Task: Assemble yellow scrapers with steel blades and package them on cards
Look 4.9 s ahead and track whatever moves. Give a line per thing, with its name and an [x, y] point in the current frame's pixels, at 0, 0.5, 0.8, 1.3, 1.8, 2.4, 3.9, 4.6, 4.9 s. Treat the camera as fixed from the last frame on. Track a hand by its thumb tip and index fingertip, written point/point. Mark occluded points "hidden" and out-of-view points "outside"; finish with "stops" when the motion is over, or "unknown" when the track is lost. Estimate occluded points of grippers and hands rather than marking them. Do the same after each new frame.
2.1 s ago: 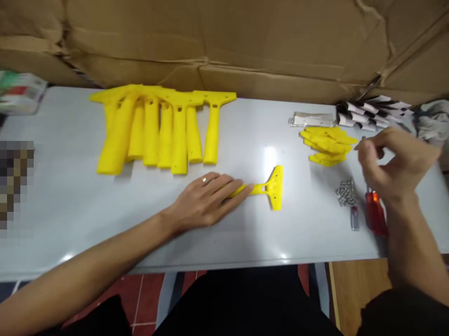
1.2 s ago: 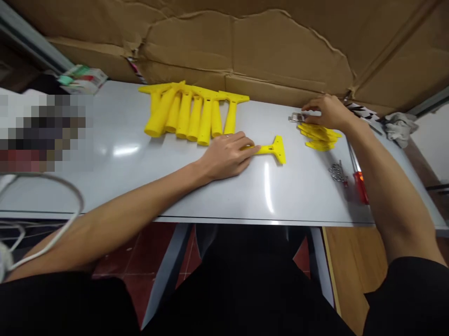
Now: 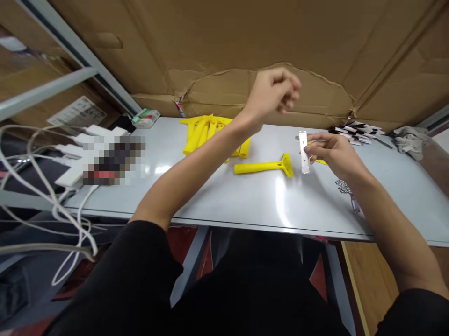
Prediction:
steel blade: [304, 152] [296, 158] [298, 158] [300, 158] [300, 157] [290, 163] [298, 166] [300, 169] [316, 148]
left hand: [288, 88]/[300, 95] [261, 166]/[269, 160] [256, 167]/[270, 157] [259, 168]/[271, 155] [263, 171]/[271, 159] [261, 173]/[268, 163] [261, 172]/[265, 166] stops
right hand: [303, 150]/[303, 142] [296, 160]/[300, 154] [295, 159]/[303, 154] [297, 157]/[303, 152] [290, 168]/[303, 167] [287, 173]/[292, 153] [301, 171]/[301, 178] [300, 171]/[302, 175] [311, 150]/[304, 137]

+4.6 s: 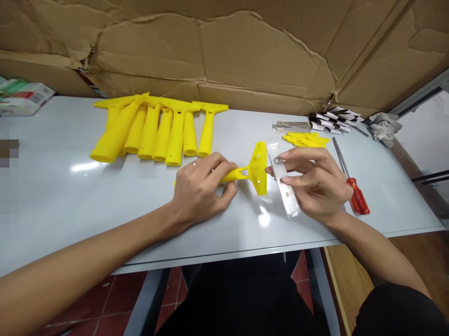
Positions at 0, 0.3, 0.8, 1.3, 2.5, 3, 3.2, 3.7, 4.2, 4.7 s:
steel blade: [283, 179] [302, 145] [271, 167] [268, 168] [269, 170] [281, 158] [276, 164] [267, 164] stops
right hand: [284, 181]/[286, 188] [297, 149]/[285, 129] [267, 174]/[266, 162] [263, 170]/[266, 170] [260, 172]/[269, 172] [287, 158]/[275, 153] [275, 170]/[266, 163] [264, 170]/[268, 160] [263, 171]/[266, 169] [263, 173]/[265, 168]

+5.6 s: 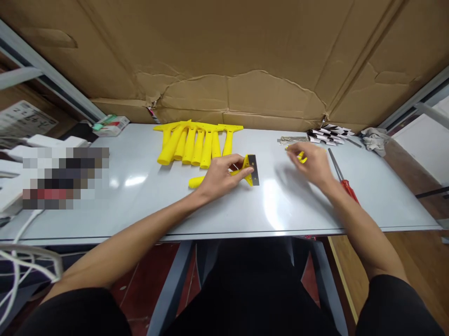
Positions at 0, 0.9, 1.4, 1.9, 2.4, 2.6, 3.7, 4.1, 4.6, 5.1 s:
yellow scraper handle: [223, 177] [222, 176] [222, 179] [222, 181] [222, 181] [221, 182] [229, 182] [229, 182] [233, 183] [228, 179]
steel blade: [253, 170] [246, 166] [247, 170] [249, 173] [248, 172] [251, 172] [261, 175] [261, 173] [268, 182] [266, 182]
yellow clamp plate: hidden [299, 152] [298, 153] [279, 155] [267, 166] [260, 171] [256, 176] [255, 173] [264, 183] [261, 182]
left hand: [253, 169]/[245, 172] [247, 167]/[240, 169] [248, 170]/[242, 172] [250, 174]/[244, 174] [250, 172]/[247, 173] [251, 171]/[249, 171] [255, 178]/[251, 181] [256, 177]/[251, 177] [257, 187]/[261, 187] [253, 189]/[259, 190]
right hand: [288, 154]/[286, 154] [304, 155]/[299, 145] [307, 158]/[299, 147] [284, 153]/[285, 140] [267, 171]/[268, 168] [260, 178]/[262, 174] [256, 182]/[260, 177] [258, 178]/[260, 174] [326, 170]/[322, 169] [295, 161]/[296, 162]

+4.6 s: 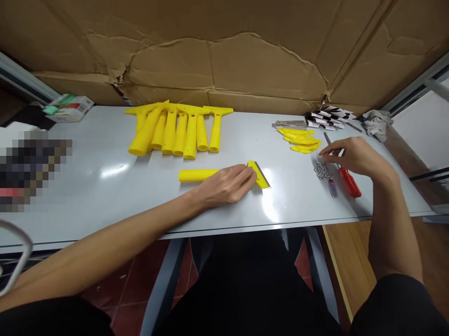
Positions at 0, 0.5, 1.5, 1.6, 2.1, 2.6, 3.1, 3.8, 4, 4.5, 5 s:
yellow scraper handle: [222, 175] [216, 171] [212, 172] [212, 171] [215, 173] [215, 174] [221, 174] [216, 168] [216, 169] stops
steel blade: [262, 174] [259, 173] [256, 175] [257, 174] [258, 175] [263, 179] [266, 182] [246, 143] [245, 143] [245, 143] [242, 140]
yellow clamp plate: [257, 175] [254, 174] [252, 174] [253, 173] [255, 175] [258, 179] [262, 182] [239, 147] [239, 147] stops
left hand: [250, 180]/[254, 179] [245, 181]/[252, 183] [246, 191]/[251, 183] [245, 189]/[251, 183] [249, 192]/[255, 187] [251, 193]/[255, 192] [252, 190]/[256, 190] [244, 154]/[242, 146] [244, 154]/[242, 147] [242, 154]/[241, 145] [240, 150]/[240, 142]
right hand: [325, 158]/[321, 157] [293, 149]/[294, 150] [252, 167]/[254, 167] [252, 166]/[254, 167] [256, 168]/[257, 171] [252, 173]/[254, 159] [256, 167]/[253, 156] [262, 163]/[255, 160] [260, 164]/[256, 164] [258, 167]/[252, 162] [257, 167]/[252, 149]

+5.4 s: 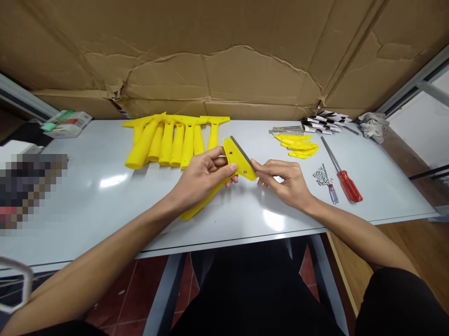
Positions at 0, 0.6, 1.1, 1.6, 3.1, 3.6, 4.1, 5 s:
yellow scraper handle: [216, 187] [212, 182] [212, 184] [212, 192] [214, 186] [212, 180] [218, 167] [214, 170]
steel blade: [243, 155] [239, 149] [237, 150] [241, 157] [250, 170] [259, 193] [256, 180] [255, 187]
yellow clamp plate: [239, 160] [234, 154] [232, 154] [237, 161] [241, 172] [252, 192] [251, 180] [249, 186]
small clear-handled screwdriver: [330, 188] [330, 188] [330, 188] [330, 188] [330, 188] [331, 188] [355, 100] [268, 151]
left hand: [243, 166]/[243, 160] [235, 159]/[235, 152] [236, 160]/[233, 154] [239, 164]/[238, 158] [250, 182]/[242, 176] [246, 190]/[250, 194] [246, 178]/[249, 185] [246, 186]/[246, 195]
right hand: [259, 176]/[247, 167] [331, 139]/[325, 137] [321, 177]/[315, 173] [313, 174]/[314, 174] [251, 183]/[253, 176] [328, 186]/[333, 175] [364, 103]/[358, 96] [278, 144]/[273, 122]

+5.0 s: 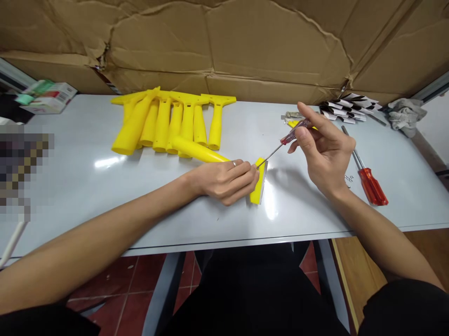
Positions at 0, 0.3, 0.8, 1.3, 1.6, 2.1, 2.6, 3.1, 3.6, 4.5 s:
steel blade: [264, 182] [263, 182] [264, 181] [263, 181] [264, 182] [262, 172] [260, 171] [261, 172] stops
yellow clamp plate: [257, 181] [258, 181] [258, 181] [258, 180] [258, 181] [255, 171] [254, 170] [255, 171] [255, 173] [258, 173]
small clear-handled screwdriver: [285, 141] [284, 142] [281, 150] [284, 143] [283, 145] [255, 127] [253, 124] [258, 126] [263, 128] [257, 137]
small metal screw: [257, 168] [257, 168] [258, 168] [258, 168] [258, 168] [251, 159] [247, 159] [252, 159] [253, 160] [252, 163]
left hand: [254, 181]/[253, 191] [254, 179]/[253, 190] [254, 176]/[255, 175] [254, 176]/[255, 175] [253, 175]/[255, 175] [250, 167]/[252, 165] [246, 167]/[257, 166] [248, 167]/[253, 167] [247, 168]/[254, 168] [248, 172]/[251, 171]
right hand: [301, 133]/[294, 104] [298, 135]/[293, 105] [291, 144]/[285, 115] [299, 138]/[294, 109] [295, 139]/[290, 116] [241, 120]/[260, 107] [247, 109]/[260, 98] [250, 118]/[256, 99] [250, 119]/[241, 79] [253, 126]/[232, 100]

